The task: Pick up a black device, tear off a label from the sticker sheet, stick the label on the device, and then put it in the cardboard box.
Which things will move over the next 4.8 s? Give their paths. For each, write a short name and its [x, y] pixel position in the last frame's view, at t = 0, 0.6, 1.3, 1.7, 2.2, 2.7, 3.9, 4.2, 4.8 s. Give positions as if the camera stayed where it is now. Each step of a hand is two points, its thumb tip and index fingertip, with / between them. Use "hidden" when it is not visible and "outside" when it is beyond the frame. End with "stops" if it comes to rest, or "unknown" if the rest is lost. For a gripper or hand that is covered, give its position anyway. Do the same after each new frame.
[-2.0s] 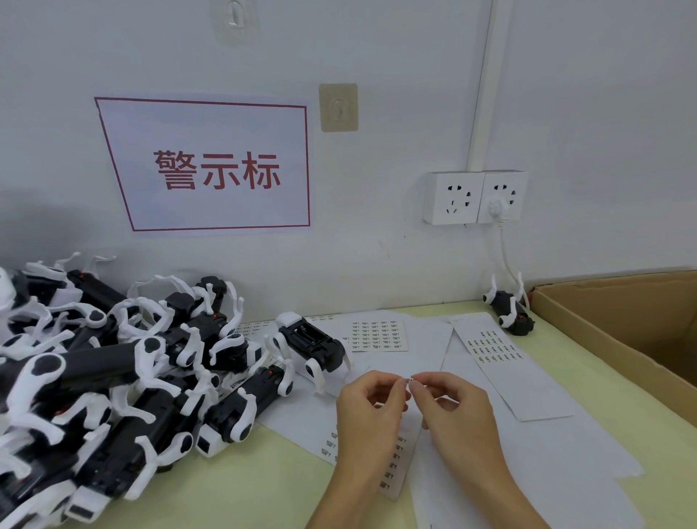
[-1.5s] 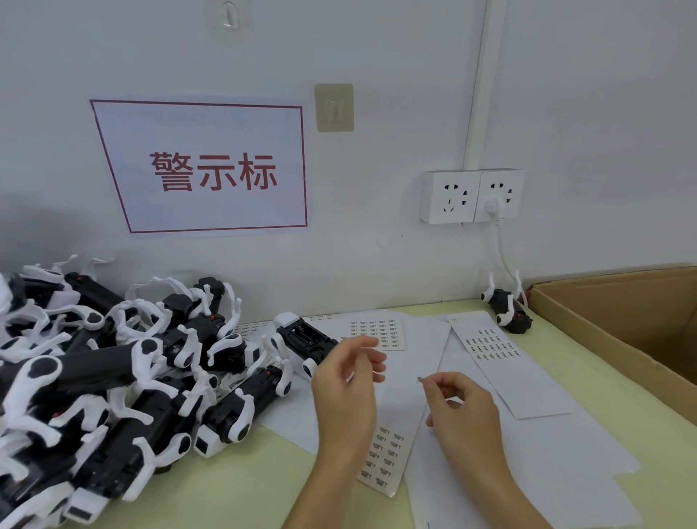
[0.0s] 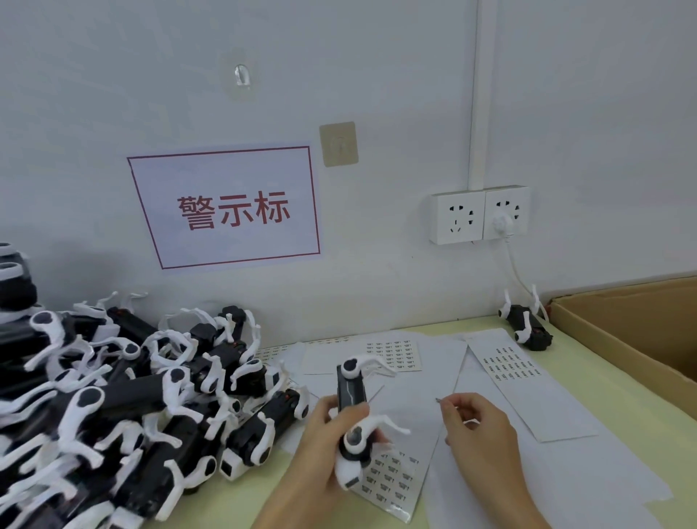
black toy robot dog with white legs: [353, 414] [338, 413] [314, 402] [325, 407] stops
small white label: [439, 400] [433, 404] [347, 350] [334, 376] [333, 387] stops
left hand: [373, 417]/[363, 404] [358, 410]/[334, 353] [330, 399]/[319, 350] [340, 408]/[330, 355] [340, 407]/[331, 357] [343, 407]/[334, 357] [344, 406]/[336, 358] [342, 401]/[334, 357] [342, 398]/[335, 357]
right hand: [442, 401]/[440, 409] [437, 405]/[435, 412] [349, 348]/[350, 359] [334, 373]/[335, 380] [333, 379]/[334, 390] stops

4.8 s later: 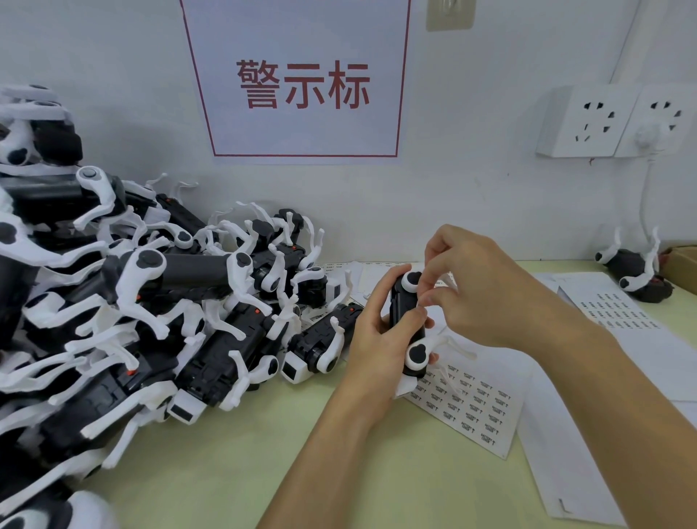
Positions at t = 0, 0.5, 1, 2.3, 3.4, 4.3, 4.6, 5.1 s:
black toy robot dog with white legs: [406, 324] [404, 323] [405, 323] [402, 320] [401, 320] [427, 278] [419, 271] [427, 284]
small white label: [417, 304] [414, 303] [414, 303] hidden [405, 297] [443, 261] [435, 258] [441, 274]
left hand: [433, 315]/[427, 268] [427, 315]/[428, 270] [427, 315]/[425, 269] [423, 297]/[414, 256] [417, 309]/[418, 261] [409, 285]/[411, 269] [398, 281]/[399, 271] [385, 284]/[396, 282]
right hand: [419, 293]/[418, 304] [410, 296]/[415, 303] [409, 295]/[416, 301] [402, 298]/[390, 283] [407, 287]/[396, 288] [452, 231]/[444, 233] [447, 233]/[439, 232] [470, 252]/[451, 255]

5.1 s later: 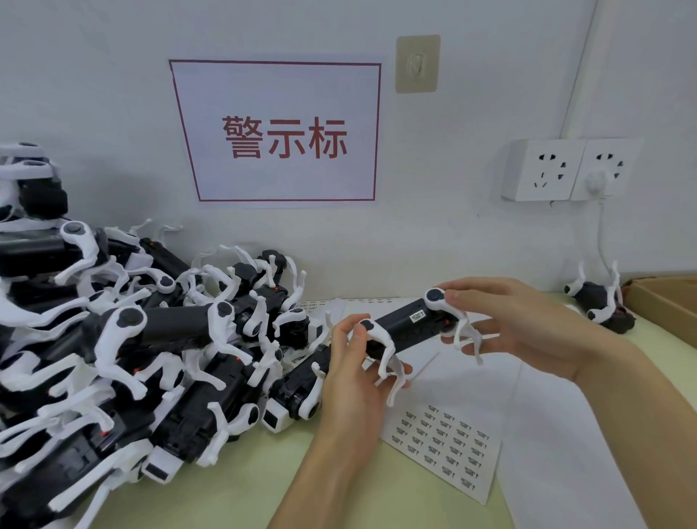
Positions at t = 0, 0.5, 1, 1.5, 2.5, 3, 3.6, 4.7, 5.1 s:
black toy robot dog with white legs: [404, 326] [414, 326] [415, 330] [412, 329] [412, 328] [414, 329] [412, 330] [444, 355] [494, 383]
small white label: [417, 316] [433, 314] [436, 323] [432, 323] [434, 322] [436, 326] [433, 323] [461, 351] hidden
left hand: [364, 327]/[375, 324] [380, 330]/[378, 325] [385, 337]/[381, 322] [379, 337]/[377, 319] [379, 336]/[376, 317] [380, 336]/[377, 317] [377, 332]/[378, 315] [406, 339]/[405, 328] [396, 350]/[416, 344]
right hand: [443, 296]/[426, 298] [448, 297]/[432, 304] [435, 317]/[425, 313] [438, 317]/[420, 315] [427, 324]/[419, 317] [442, 320]/[420, 317] [442, 311]/[422, 313] [475, 341]/[465, 344] [530, 354]/[504, 382]

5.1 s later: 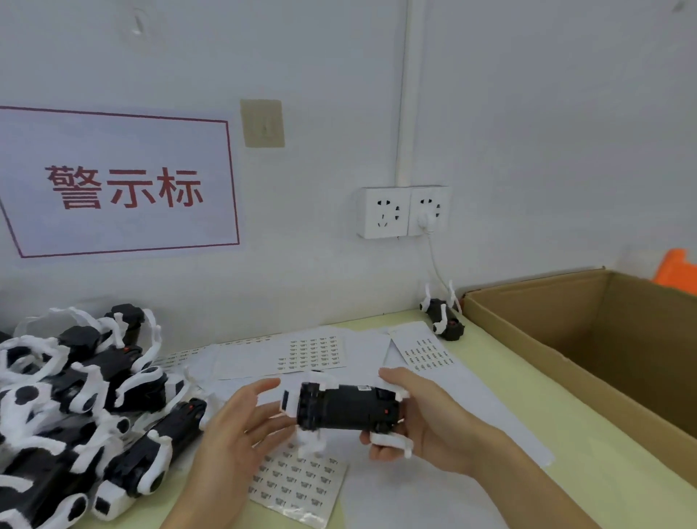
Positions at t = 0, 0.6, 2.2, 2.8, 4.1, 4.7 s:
black toy robot dog with white legs: [346, 408] [620, 358] [594, 377] [590, 376] hidden hidden
left hand: [258, 393]/[281, 383] [474, 462]/[485, 399] [560, 414]/[537, 411] [560, 422]/[534, 413] [536, 367]/[543, 376] [480, 346]/[495, 345]
right hand: [372, 377]/[357, 405] [650, 367]/[624, 369] [605, 391]/[628, 390] [590, 384]/[599, 394] [608, 342]/[577, 333] [522, 444]/[495, 412]

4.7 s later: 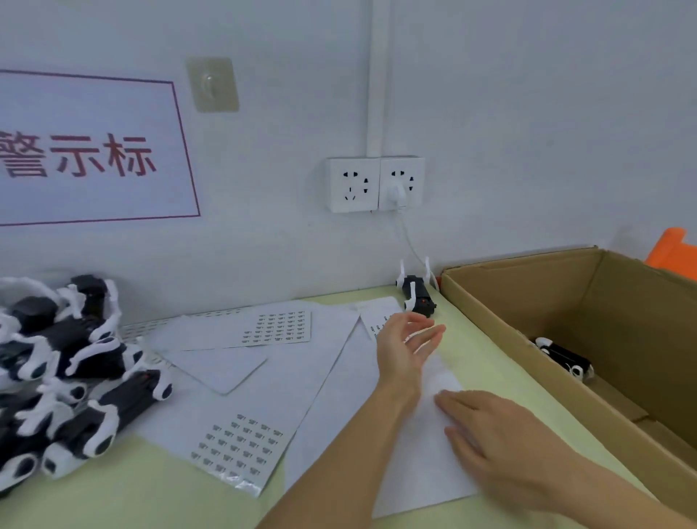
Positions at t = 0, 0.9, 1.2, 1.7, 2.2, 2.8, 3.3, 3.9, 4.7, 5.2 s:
black toy robot dog with white legs: [109, 417] [109, 417] [109, 417] [109, 417] [109, 417] [109, 417] [109, 417] [94, 412] [210, 385] [212, 389]
half-used white sticker sheet: [248, 329] [248, 329] [238, 329] [294, 336] [273, 381] [271, 396] [259, 403] [285, 390] [247, 417] [247, 417]
left hand: [417, 324]/[430, 323] [228, 408]/[236, 388] [221, 407]/[229, 390] [217, 409]/[228, 389] [221, 387]/[234, 388] [223, 400]/[219, 397] [202, 387]/[205, 392] [106, 399]/[116, 395] [214, 410]/[217, 354] [220, 395]/[224, 357]
right hand: [442, 420]/[426, 388] [271, 321]/[271, 327] [258, 334]/[267, 308] [303, 334]/[305, 332] [275, 372]/[279, 363] [241, 385]/[267, 366] [258, 386]/[262, 386] [324, 349]/[365, 329] [226, 378]/[215, 369] [259, 397]/[235, 372]

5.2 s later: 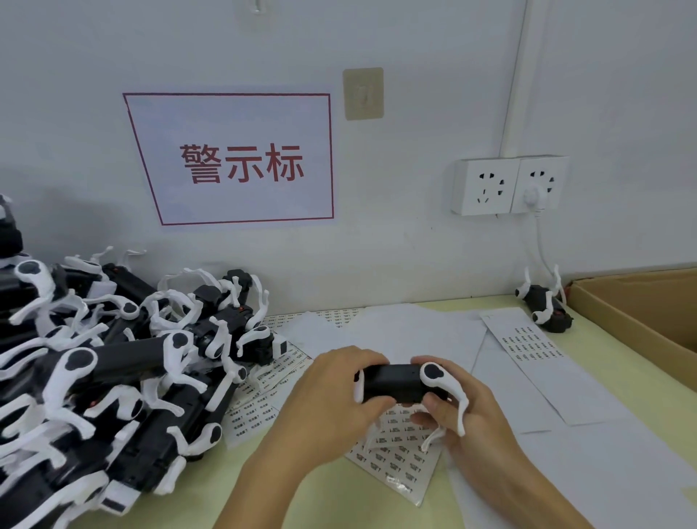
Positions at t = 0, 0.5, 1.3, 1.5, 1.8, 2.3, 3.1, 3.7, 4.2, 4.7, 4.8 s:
black toy robot dog with white legs: [394, 384] [323, 349] [303, 370] stops
half-used white sticker sheet: [444, 420] [444, 420] [444, 420] [444, 420] [441, 417] [447, 413] [437, 395] stops
left hand: [396, 391]/[396, 354] [325, 365]/[320, 344] [384, 364]/[375, 332] [450, 425]/[440, 373] [451, 435]/[438, 392] [444, 420]/[445, 371] [431, 380]/[432, 383] [422, 381]/[425, 387] [417, 374]/[420, 386] [419, 379]/[418, 404] [415, 377]/[418, 405]
right hand: [421, 399]/[406, 370] [440, 385]/[427, 356] [455, 388]/[463, 357] [445, 393]/[454, 367] [440, 400]/[449, 383] [453, 404]/[446, 404] [429, 387]/[439, 409] [425, 387]/[445, 412] [420, 387]/[425, 412] stops

